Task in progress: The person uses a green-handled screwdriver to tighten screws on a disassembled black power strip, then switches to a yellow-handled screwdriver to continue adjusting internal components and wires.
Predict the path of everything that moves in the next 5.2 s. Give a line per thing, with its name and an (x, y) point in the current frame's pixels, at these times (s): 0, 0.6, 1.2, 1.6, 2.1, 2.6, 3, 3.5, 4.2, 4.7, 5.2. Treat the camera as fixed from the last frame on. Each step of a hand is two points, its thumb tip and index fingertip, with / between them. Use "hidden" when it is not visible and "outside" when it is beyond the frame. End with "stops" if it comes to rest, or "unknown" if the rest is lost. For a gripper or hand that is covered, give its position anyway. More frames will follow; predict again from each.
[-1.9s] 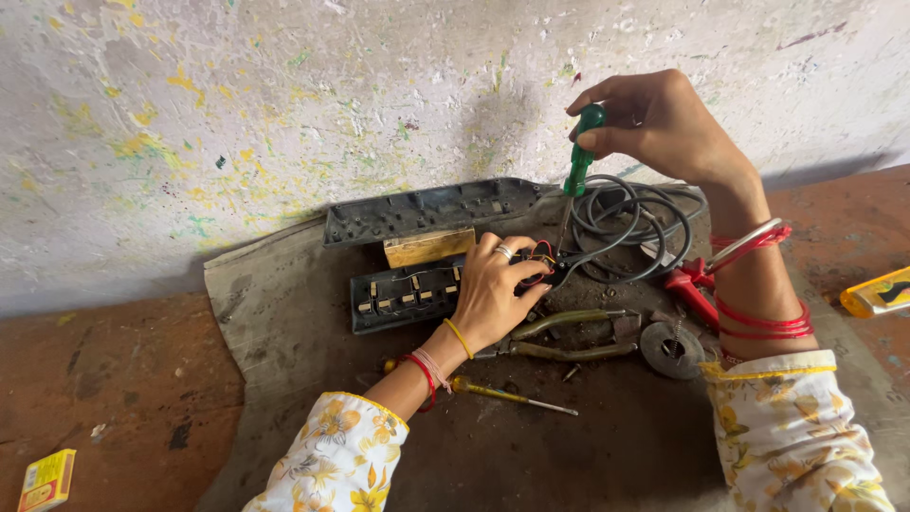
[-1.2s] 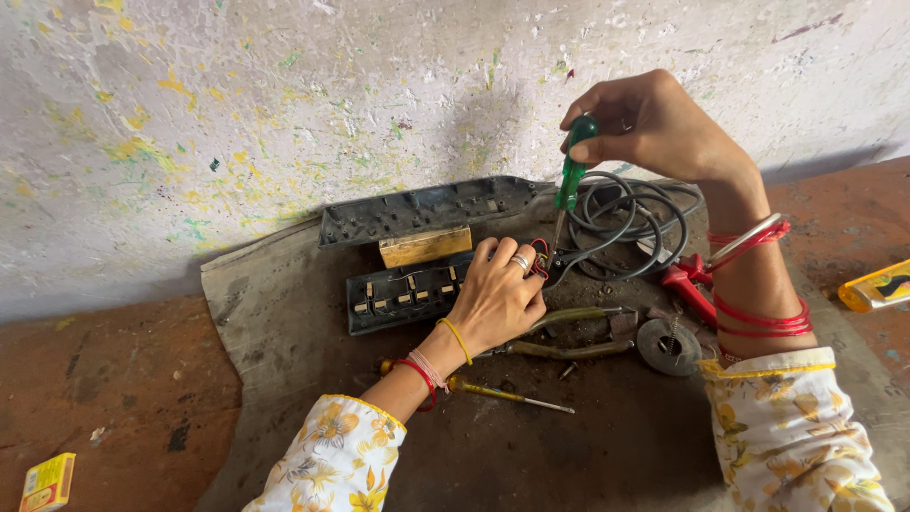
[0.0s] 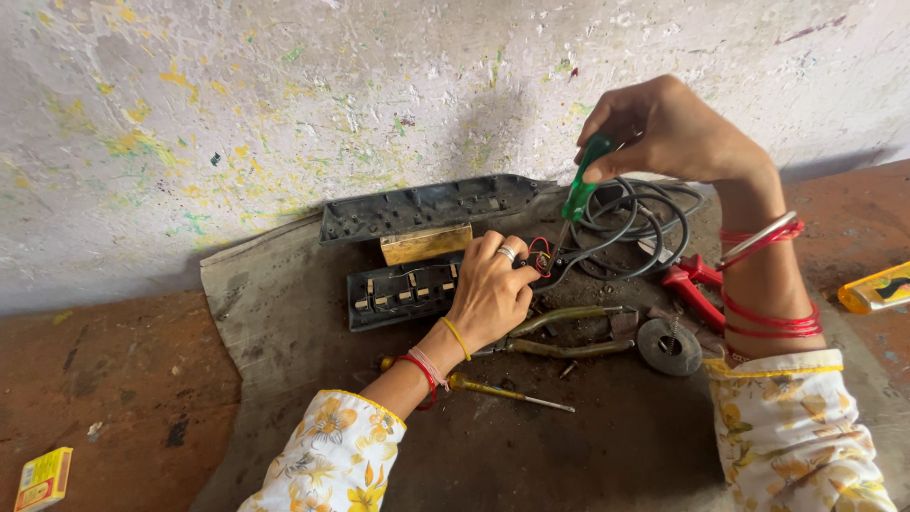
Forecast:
green-handled screwdriver: (574, 208) (548, 207) (576, 177) (588, 222) (603, 250) (623, 227) (583, 238) (584, 240) (570, 244) (569, 256) (565, 259)
left hand: (524, 284)/(530, 279) (532, 285)/(535, 278) (527, 289)/(527, 280) (530, 288)/(535, 277) (529, 287)/(522, 253) (536, 287)/(526, 236) (534, 286)/(527, 234) (532, 286)/(529, 237) (536, 288)/(532, 261) (523, 261)/(500, 246) (502, 241)/(490, 256)
right hand: (592, 175)/(585, 145) (545, 194)/(536, 149) (597, 134)/(598, 115) (624, 210)/(599, 192) (596, 265)/(568, 238) (606, 219)/(594, 216) (569, 237)/(550, 242) (567, 243)/(554, 251) (534, 248)/(537, 249) (531, 254)/(536, 247) (514, 262)/(528, 255)

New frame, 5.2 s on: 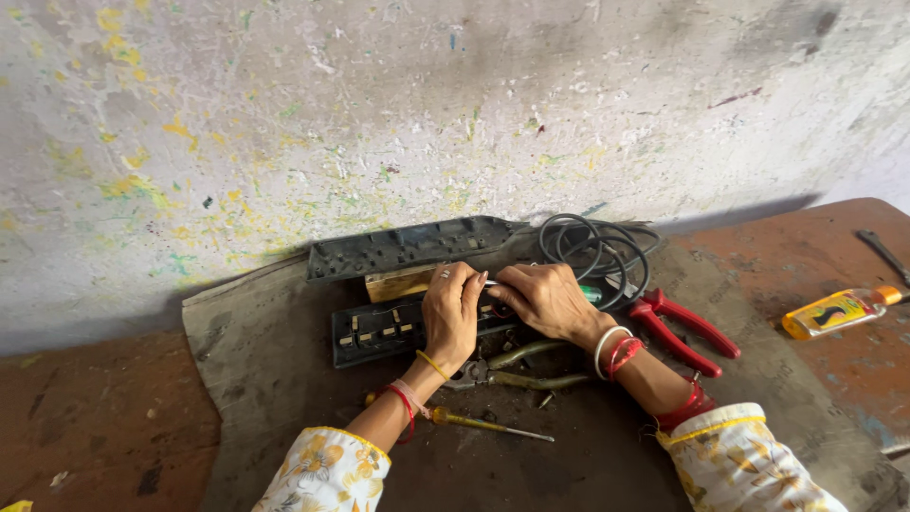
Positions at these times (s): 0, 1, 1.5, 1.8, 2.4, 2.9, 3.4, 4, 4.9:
green-handled screwdriver: (542, 289) (534, 254) (547, 229) (537, 234) (531, 240) (515, 250) (510, 249) (499, 249) (493, 246)
left hand: (483, 273)/(472, 287) (457, 255)/(467, 283) (478, 293)/(490, 263) (477, 296)/(488, 266) (478, 297)/(491, 271) (479, 298)/(492, 277) (483, 295)/(494, 269) (501, 253)/(506, 236) (499, 252)/(502, 238)
right hand: (495, 293)/(507, 286) (496, 264)/(481, 259) (523, 245)/(519, 260) (517, 253)/(516, 264) (512, 260)/(513, 266) (502, 273)/(506, 272) (498, 275)/(504, 271) (492, 275)/(495, 270) (503, 285)/(501, 254)

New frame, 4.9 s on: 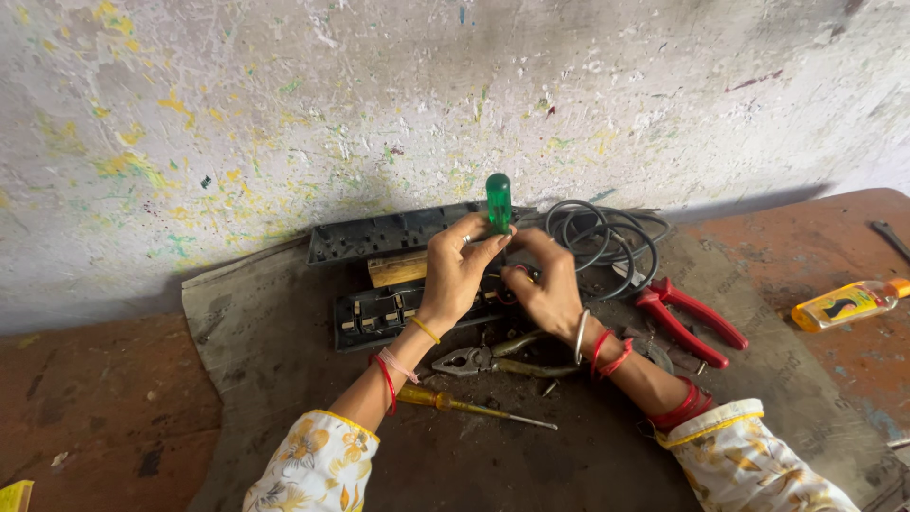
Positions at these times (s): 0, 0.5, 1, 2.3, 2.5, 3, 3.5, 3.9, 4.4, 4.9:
green-handled screwdriver: (499, 232) (517, 232) (518, 231) (520, 237) stops
left hand: (505, 238)/(508, 224) (516, 243)/(521, 220) (520, 242)/(516, 227) (521, 263)/(523, 263) stops
right hand: (509, 272)/(507, 241) (534, 239)/(535, 170) (514, 149)/(512, 190) (535, 141)/(511, 149) (521, 142)/(501, 163) (520, 138)/(510, 175) (519, 139)/(512, 174) (518, 140)/(511, 176) (515, 141)/(519, 190) (515, 142)/(520, 190)

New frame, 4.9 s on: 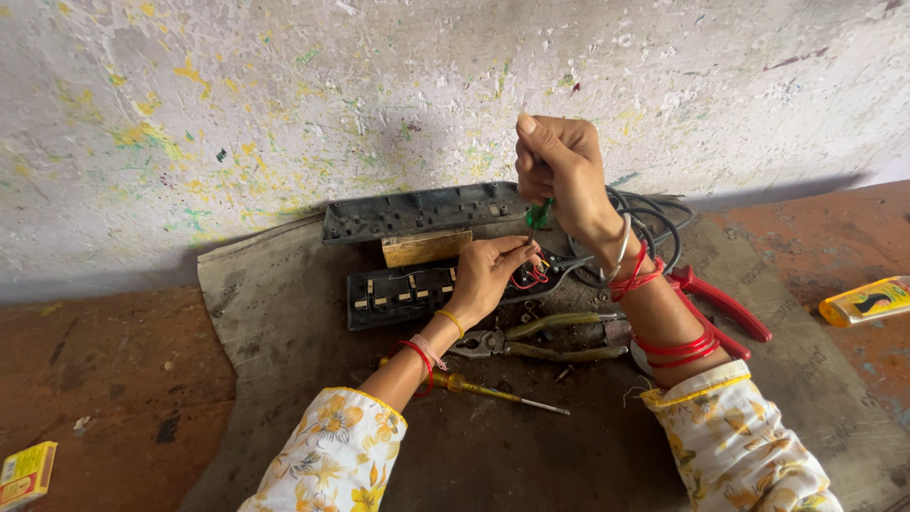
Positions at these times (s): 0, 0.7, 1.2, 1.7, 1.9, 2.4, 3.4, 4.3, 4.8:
green-handled screwdriver: (537, 216) (537, 218) (536, 221) (531, 217) (530, 218) (533, 215) (522, 207) stops
right hand: (531, 117)/(534, 169) (530, 124)/(540, 173) (530, 131)/(547, 178) (540, 114)/(518, 154) (532, 117)/(511, 158) (548, 104)/(523, 122) (504, 141)/(528, 138) (494, 157)/(509, 131) (505, 155)/(497, 139)

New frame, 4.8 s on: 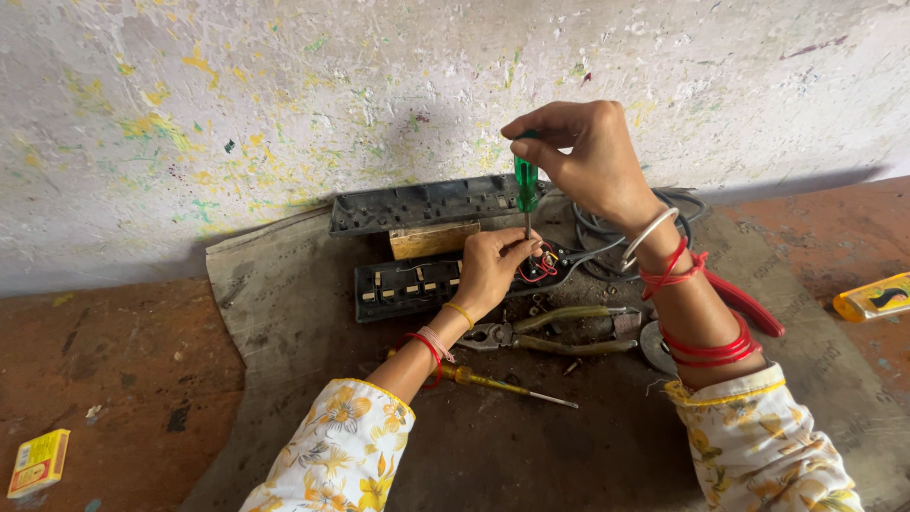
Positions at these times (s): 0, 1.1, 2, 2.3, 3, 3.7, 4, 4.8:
right hand: (516, 145)/(509, 129) (558, 142)/(543, 123) (521, 141)/(545, 120) (543, 135)/(539, 120) (535, 155)/(526, 131) (545, 154)/(511, 132) (539, 158)/(519, 133) (512, 165)/(517, 133)

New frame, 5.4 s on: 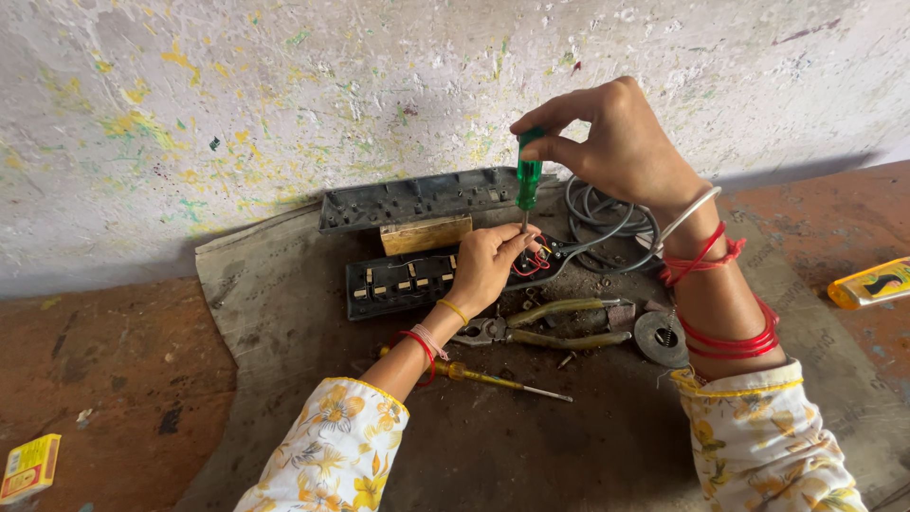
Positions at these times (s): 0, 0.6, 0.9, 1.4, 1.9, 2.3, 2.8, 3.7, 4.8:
left hand: (531, 235)/(536, 231) (530, 237)/(535, 233) (531, 236)/(534, 232) (530, 236)/(536, 235) (530, 233)/(537, 229) (528, 233)/(535, 229) (528, 232)/(535, 232) (529, 266)/(522, 229) (526, 266)/(524, 236)
right hand: (528, 153)/(520, 126) (525, 153)/(554, 127) (508, 144)/(525, 123) (541, 146)/(518, 140) (524, 141)/(519, 120) (540, 137)/(519, 118) (540, 146)/(532, 116) (544, 129)/(522, 106) (548, 133)/(535, 112)

